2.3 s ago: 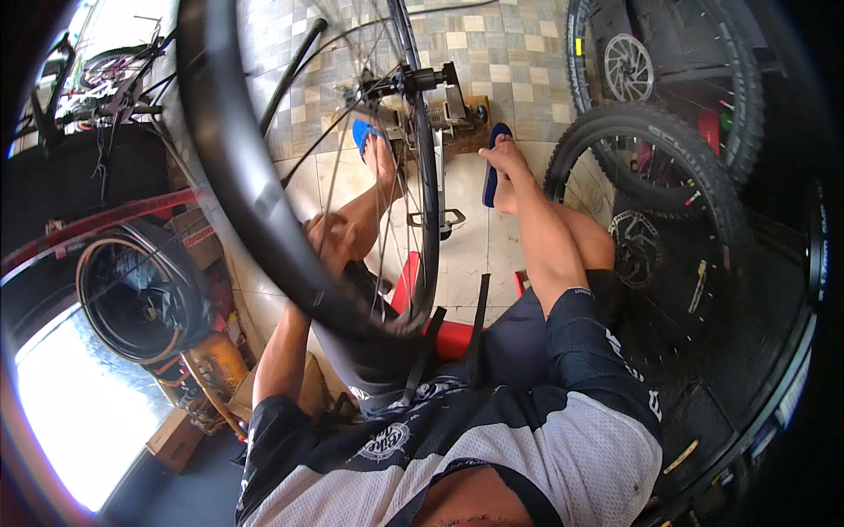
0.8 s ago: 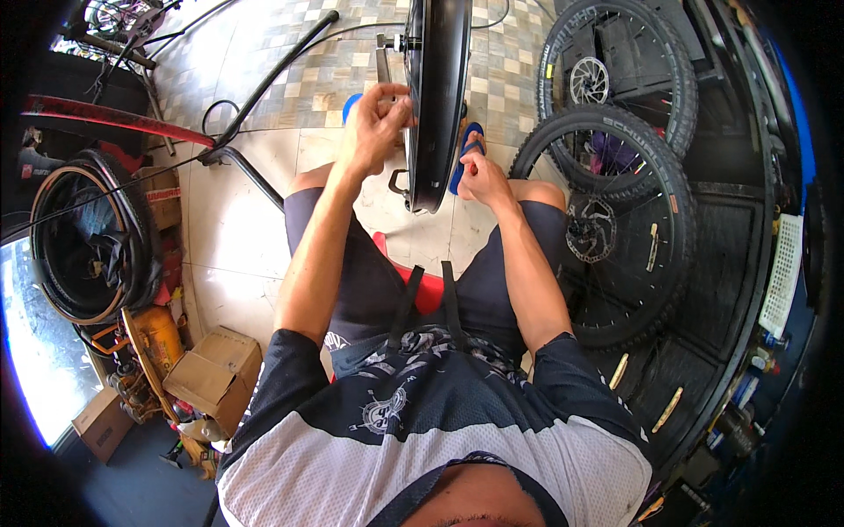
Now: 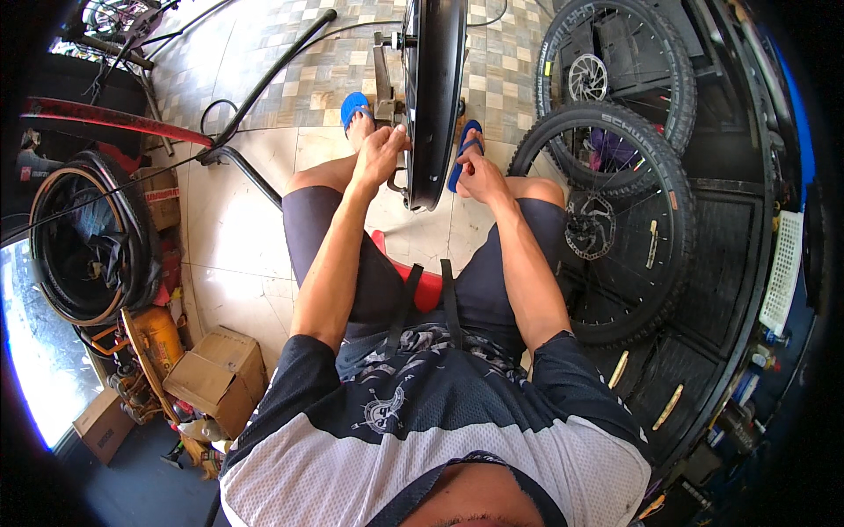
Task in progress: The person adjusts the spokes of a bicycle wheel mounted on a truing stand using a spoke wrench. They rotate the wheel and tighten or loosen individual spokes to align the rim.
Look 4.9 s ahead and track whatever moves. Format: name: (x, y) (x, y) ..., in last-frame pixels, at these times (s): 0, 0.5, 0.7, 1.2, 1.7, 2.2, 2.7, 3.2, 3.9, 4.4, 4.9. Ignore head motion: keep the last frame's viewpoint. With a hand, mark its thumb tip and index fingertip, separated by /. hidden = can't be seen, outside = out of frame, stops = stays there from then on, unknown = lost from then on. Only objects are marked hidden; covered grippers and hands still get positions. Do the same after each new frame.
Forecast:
black tireless spoked bicycle wheel: (434, 79) (434, 80) (434, 79) (433, 77) (432, 77) (434, 76) (427, 76) (400, 42) (419, 40) (440, 41) (406, 41)
left hand: (402, 127)/(405, 141) (389, 62)/(403, 75) (383, 81)/(393, 84) (407, 110)/(411, 134) (383, 66)/(388, 70) (408, 119)/(407, 139) (379, 53)/(384, 54) (386, 139)/(383, 135) (389, 131)/(402, 148) (389, 52)/(399, 56) (381, 112)/(388, 107)
right hand: (465, 171)/(462, 164) (461, 173)/(461, 162) (462, 174)/(461, 163) (462, 174)/(461, 163) (462, 176)/(461, 165) (463, 177)/(461, 166) (462, 178)/(461, 166) (457, 155)/(454, 140) (450, 154)/(452, 148) (450, 155)/(451, 151) (444, 159)/(449, 157)

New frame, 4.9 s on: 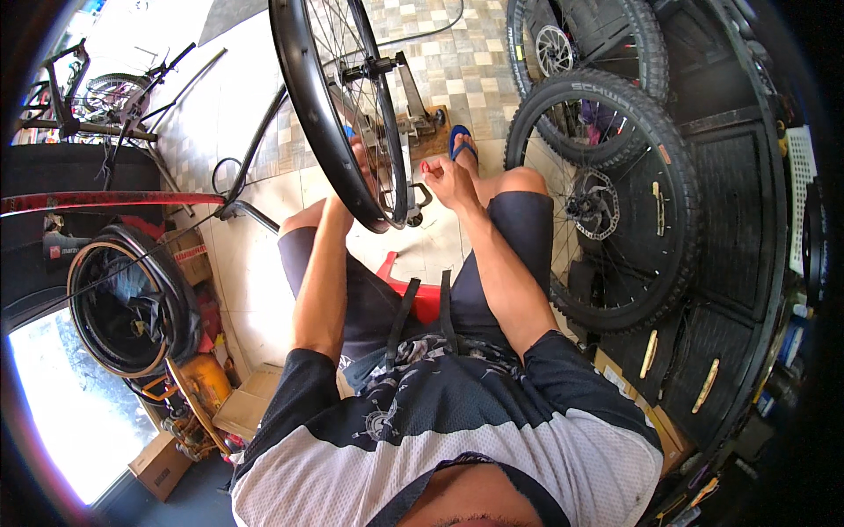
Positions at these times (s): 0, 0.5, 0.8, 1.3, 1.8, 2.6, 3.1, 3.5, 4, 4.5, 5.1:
small red spoke wrench: (426, 169) (424, 171) (414, 173) (407, 182) (404, 186) (399, 192) (394, 193) (405, 188) (396, 194) (400, 191) (405, 187)
left hand: (351, 145)/(359, 138) (377, 160)/(384, 164) (358, 138)/(370, 151) (332, 130)/(336, 148) (398, 177)/(400, 182) (398, 188)/(391, 198) (387, 176)/(388, 191) (394, 183)/(394, 184) (394, 189)/(395, 197) (402, 186)/(393, 199) (391, 181)/(390, 185)
right hand: (424, 173)/(430, 169) (423, 177)/(430, 175) (413, 182)/(420, 179) (402, 190)/(411, 187) (400, 196)/(408, 193) (398, 202)/(402, 199) (397, 199)/(395, 197) (404, 196)/(412, 195) (394, 204)/(402, 201) (406, 203)/(401, 198) (405, 196)/(413, 194)

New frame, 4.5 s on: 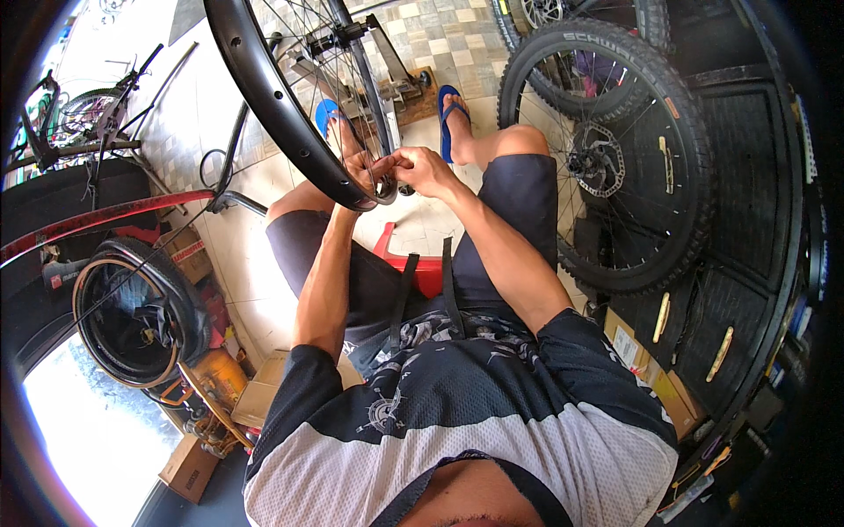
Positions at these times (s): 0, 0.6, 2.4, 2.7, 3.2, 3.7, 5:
left hand: (390, 156)/(381, 170) (378, 151)/(378, 156) (380, 159)/(379, 157) (380, 158)/(382, 165) (388, 157)/(380, 169) (360, 142)/(365, 157) (383, 158)/(379, 165)
right hand: (396, 172)/(390, 168) (394, 165)/(403, 163) (390, 176)/(398, 175) (382, 177)/(393, 174) (389, 172)/(390, 168) (395, 155)/(399, 156) (388, 170)/(390, 167)

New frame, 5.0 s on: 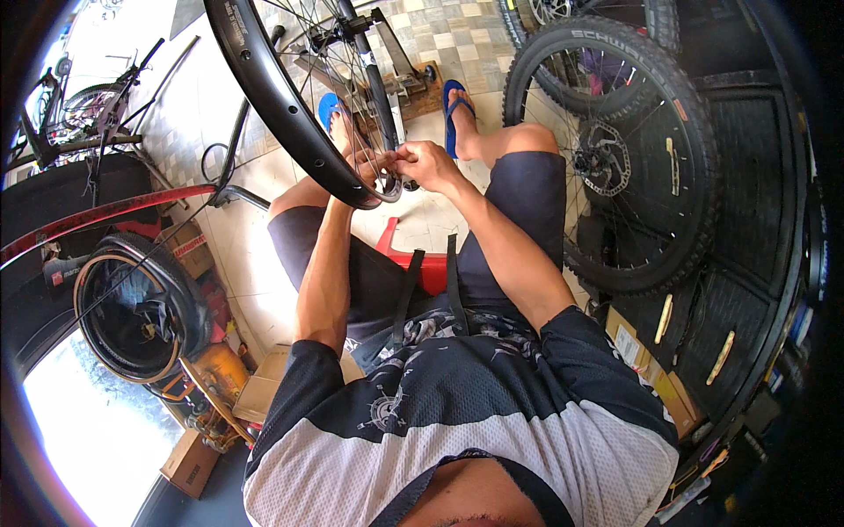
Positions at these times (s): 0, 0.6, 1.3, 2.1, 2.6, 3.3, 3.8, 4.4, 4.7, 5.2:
left hand: (388, 153)/(383, 160) (369, 137)/(375, 145) (386, 149)/(388, 153) (365, 136)/(372, 155) (386, 144)/(387, 146) (392, 152)/(379, 165) (366, 135)/(374, 150) (385, 147)/(384, 150) (386, 149)/(384, 154) (387, 154)/(388, 160)

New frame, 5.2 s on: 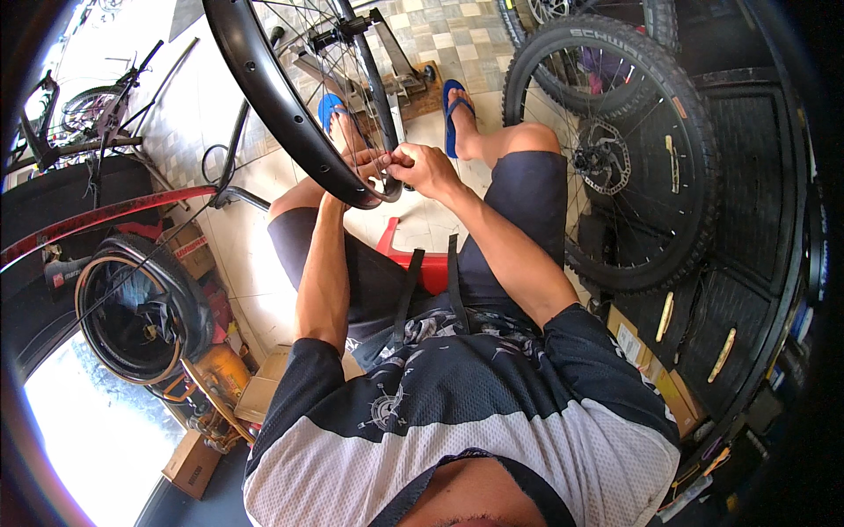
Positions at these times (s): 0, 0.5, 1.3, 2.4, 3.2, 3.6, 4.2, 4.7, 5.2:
small red spoke wrench: (389, 161) (393, 157) (398, 152) hidden (395, 154) (389, 159) (397, 149) (403, 141) (398, 152)
left hand: (386, 154)/(388, 160) (392, 149)/(382, 163) (372, 148)/(371, 152) (385, 142)/(381, 159) (373, 150)/(373, 154) (387, 155)/(391, 160) (389, 149)/(382, 162) (373, 147)/(377, 146) (360, 147)/(371, 151)
right hand: (389, 170)/(396, 165) (394, 165)/(396, 160) (396, 160)/(406, 158) (393, 161)/(388, 158) (393, 164)/(402, 161) (391, 168)/(395, 161) (394, 164)/(395, 158) (403, 150)/(411, 148) (391, 164)/(401, 159)

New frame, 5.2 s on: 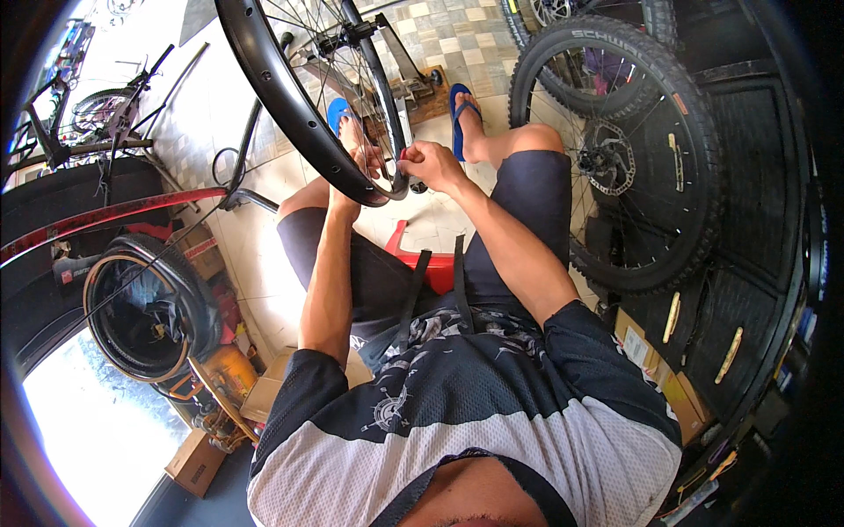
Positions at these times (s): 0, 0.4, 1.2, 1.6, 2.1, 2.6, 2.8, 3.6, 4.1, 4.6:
left hand: (368, 148)/(378, 153) (395, 153)/(393, 164) (381, 137)/(386, 148) (384, 148)/(384, 155) (378, 149)/(383, 157) (398, 156)/(390, 168) (400, 152)/(391, 167) (379, 148)/(378, 156) (361, 146)/(374, 152) (397, 154)/(392, 166)
right hand: (398, 165)/(408, 161) (399, 167)/(404, 162) (404, 154)/(408, 151) (408, 155)/(418, 153) (396, 168)/(406, 164) (399, 169)/(403, 163) (403, 166)/(404, 161) (411, 153)/(420, 152) (396, 168)/(406, 164) (399, 168)/(401, 164)

